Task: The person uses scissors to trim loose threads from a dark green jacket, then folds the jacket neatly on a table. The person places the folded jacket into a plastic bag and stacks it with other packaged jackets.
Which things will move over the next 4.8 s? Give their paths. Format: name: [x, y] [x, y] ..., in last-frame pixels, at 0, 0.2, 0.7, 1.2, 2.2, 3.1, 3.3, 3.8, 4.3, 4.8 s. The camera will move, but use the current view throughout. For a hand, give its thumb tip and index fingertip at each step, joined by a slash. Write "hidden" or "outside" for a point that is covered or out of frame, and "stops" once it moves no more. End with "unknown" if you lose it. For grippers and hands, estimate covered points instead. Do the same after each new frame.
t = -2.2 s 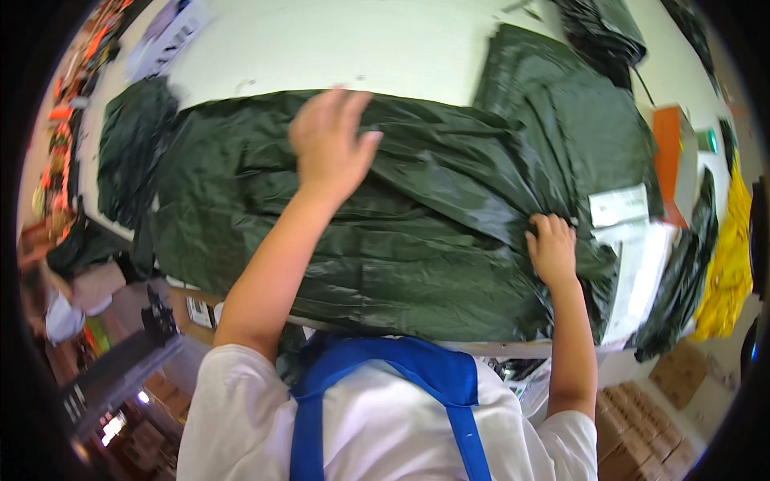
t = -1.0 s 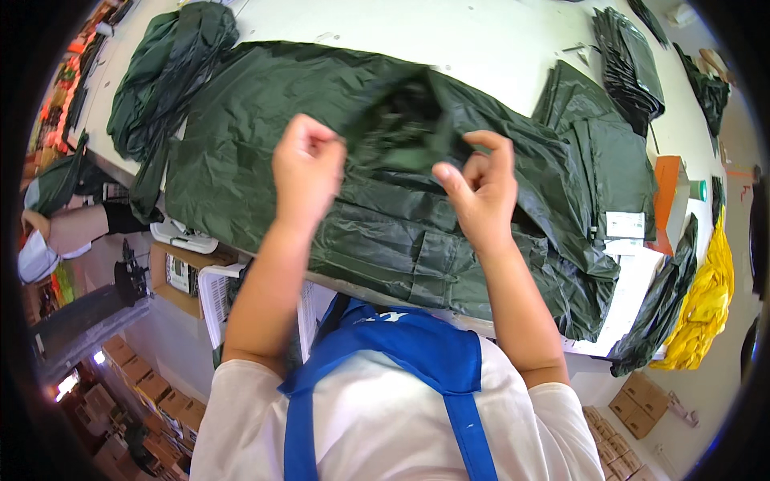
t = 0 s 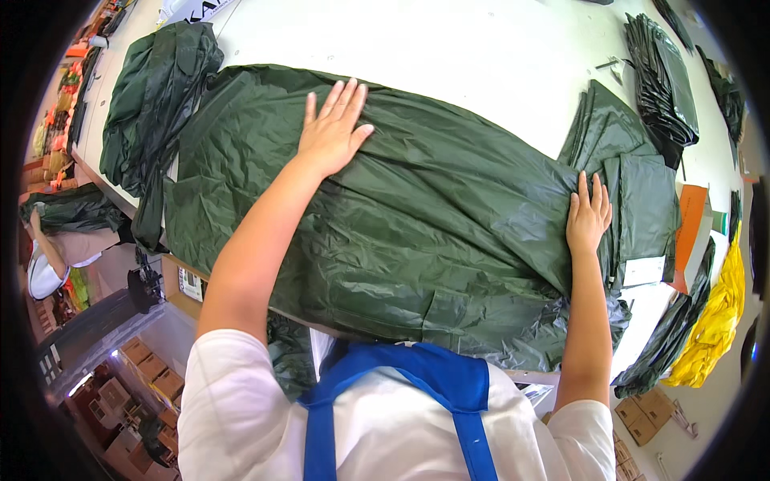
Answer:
dark green jacket: [397, 222] [397, 218] [371, 282] [437, 309] [441, 300] [328, 256] [331, 244] [337, 248] [363, 289] [575, 340]
left hand: [369, 122]/[365, 85] [349, 102]/[360, 77] [266, 217]/[263, 215] [350, 311]/[354, 278] [356, 313]/[389, 294] [201, 245]/[192, 225] [272, 232]/[260, 203] [197, 204]/[177, 188] [67, 204]/[75, 181] [601, 425]/[625, 410]
right hand: [577, 195]/[584, 174] [580, 197]/[585, 173] [577, 349]/[580, 345] [576, 342]/[584, 325] [569, 350]/[570, 350] [440, 329]/[444, 296] [423, 333]/[426, 305] [419, 333]/[421, 309] [377, 332]/[406, 299] [386, 313]/[388, 296]

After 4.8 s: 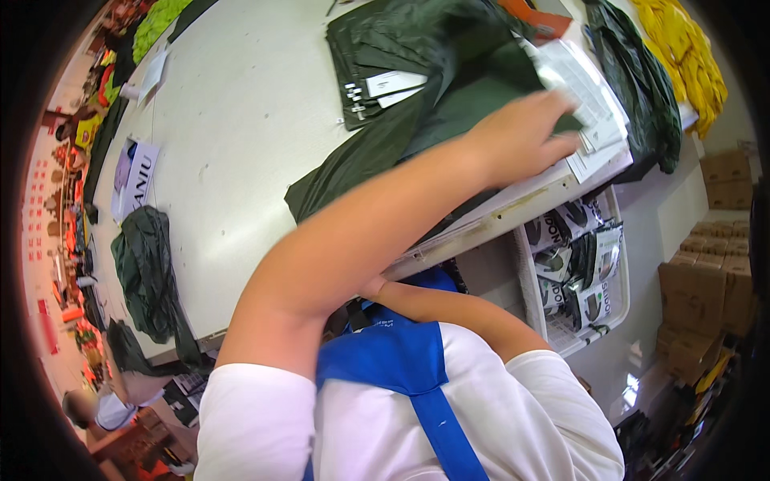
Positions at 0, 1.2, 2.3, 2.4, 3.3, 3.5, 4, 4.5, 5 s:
dark green jacket: [427, 132] [432, 187] [393, 202] [390, 203] [395, 198] [386, 199] [385, 206] [474, 171] [480, 178]
left hand: [559, 144]/[561, 104] [322, 286]/[327, 247] [357, 247]/[341, 212] [344, 236]/[328, 204] [402, 252]/[398, 213] [389, 248]/[381, 211] [279, 248]/[277, 234] [423, 199]/[397, 183] [439, 215]/[397, 193]
right hand: [329, 269]/[326, 258] [570, 157]/[573, 158] [488, 145]/[493, 117] [489, 145]/[494, 117] [484, 155]/[493, 123] [391, 207]/[396, 166] [391, 208]/[400, 175] [439, 169]/[415, 159] [529, 237]/[523, 238]

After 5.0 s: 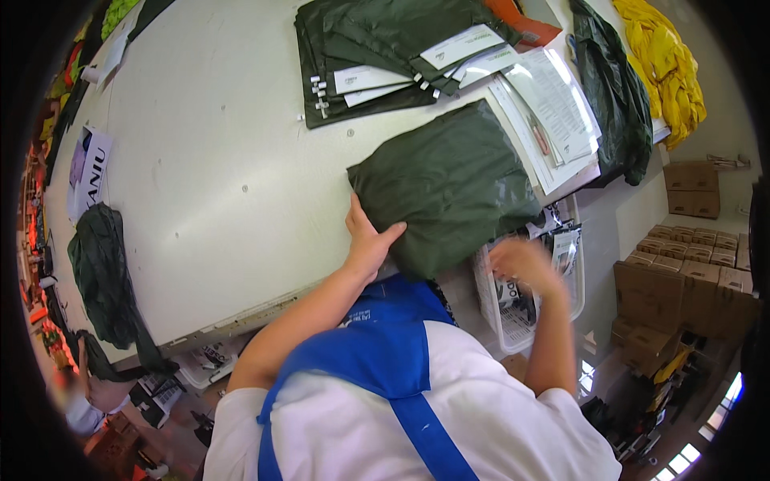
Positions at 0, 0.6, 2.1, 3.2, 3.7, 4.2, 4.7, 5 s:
dark green jacket: [445, 186] [363, 175] [329, 225] [420, 202] [379, 176] [275, 225] [304, 152] [304, 183]
green packaging bag with white label: hidden hidden hidden [294, 115] [279, 240] [345, 223] [229, 259] [223, 279]
stack of green packaging bags: [397, 51] [397, 51] [397, 51] [363, 54] [264, 144] [268, 136] stops
left hand: [401, 223]/[357, 197] [321, 231]/[369, 209] [381, 272]/[391, 269] [304, 144]/[299, 151] [307, 289]/[300, 291] [287, 246]/[289, 239] [235, 298]/[236, 296] [235, 304]/[219, 302]
right hand: [493, 251]/[486, 251] [415, 206]/[415, 201] [382, 280]/[378, 207] [460, 256]/[463, 210] [410, 216]/[414, 176] [316, 258]/[317, 217] [337, 184]/[342, 141] [336, 219]/[328, 182]

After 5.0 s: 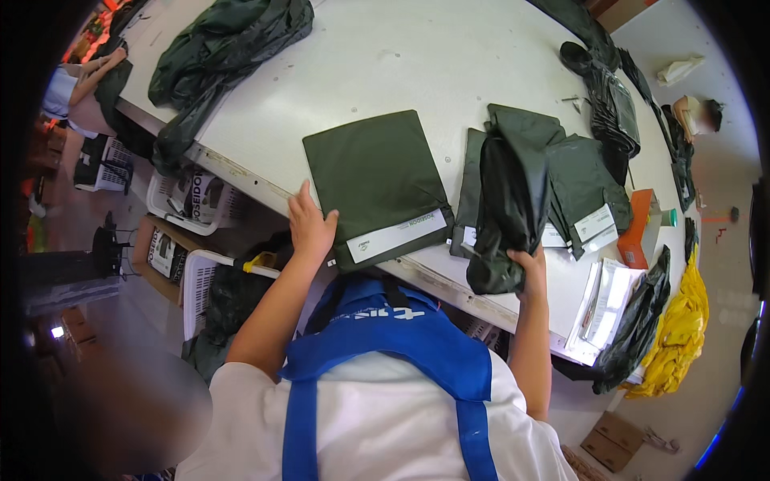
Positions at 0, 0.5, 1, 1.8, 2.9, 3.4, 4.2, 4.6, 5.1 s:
dark green jacket: [509, 210] [481, 204] [474, 200] [501, 201] [473, 177] [464, 166] [465, 191] [484, 229] [416, 232]
green packaging bag with white label: [377, 186] [357, 179] [357, 179] [357, 179] [357, 179] [357, 179] [357, 179] [368, 178] [357, 154]
left hand: [340, 208]/[326, 191] [392, 206]/[411, 198] [411, 256]/[413, 246] [436, 292]/[432, 264] [429, 232]/[431, 224] [432, 250]/[412, 247] [410, 281]/[415, 259] [367, 235]/[381, 217] [353, 213]/[383, 196]
right hand: [511, 250]/[514, 224] [487, 262]/[466, 231] [485, 251]/[464, 223] [476, 236]/[458, 213] [469, 226]/[469, 203] [455, 218]/[473, 192] [472, 238]/[484, 215] [502, 274]/[510, 242] [460, 273]/[461, 231]

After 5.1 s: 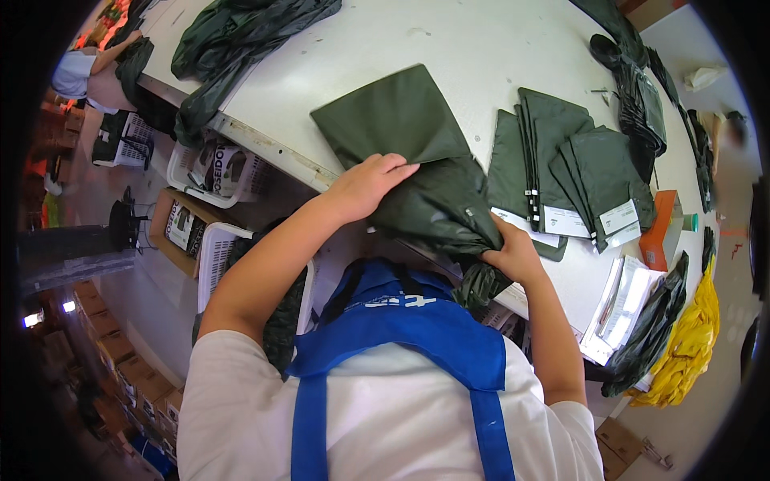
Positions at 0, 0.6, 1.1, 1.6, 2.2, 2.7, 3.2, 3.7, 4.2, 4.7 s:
dark green jacket: [445, 210] [450, 227] [451, 260] [485, 221] [493, 198] [439, 211] [455, 222] [458, 239] [459, 209] [438, 223]
green packaging bag with white label: [391, 126] [436, 119] [436, 119] [438, 113] [424, 119] [415, 122] [394, 136] [444, 135] [473, 121] [446, 156]
left hand: [383, 186]/[415, 171] [402, 183]/[409, 182] [391, 253]/[418, 248] [421, 176]/[417, 146] [412, 172]/[422, 168] [384, 173]/[411, 156] [442, 219]/[445, 193] [448, 204]/[461, 195] [434, 201]/[437, 165] [407, 217]/[403, 176]
right hand: [487, 256]/[490, 213] [504, 274]/[501, 229] [491, 302]/[485, 265] [518, 284]/[517, 263] [518, 260]/[521, 240] [478, 251]/[481, 236] [463, 242]/[478, 218] [471, 221]/[482, 207] [482, 193]/[491, 178] [477, 202]/[481, 197]

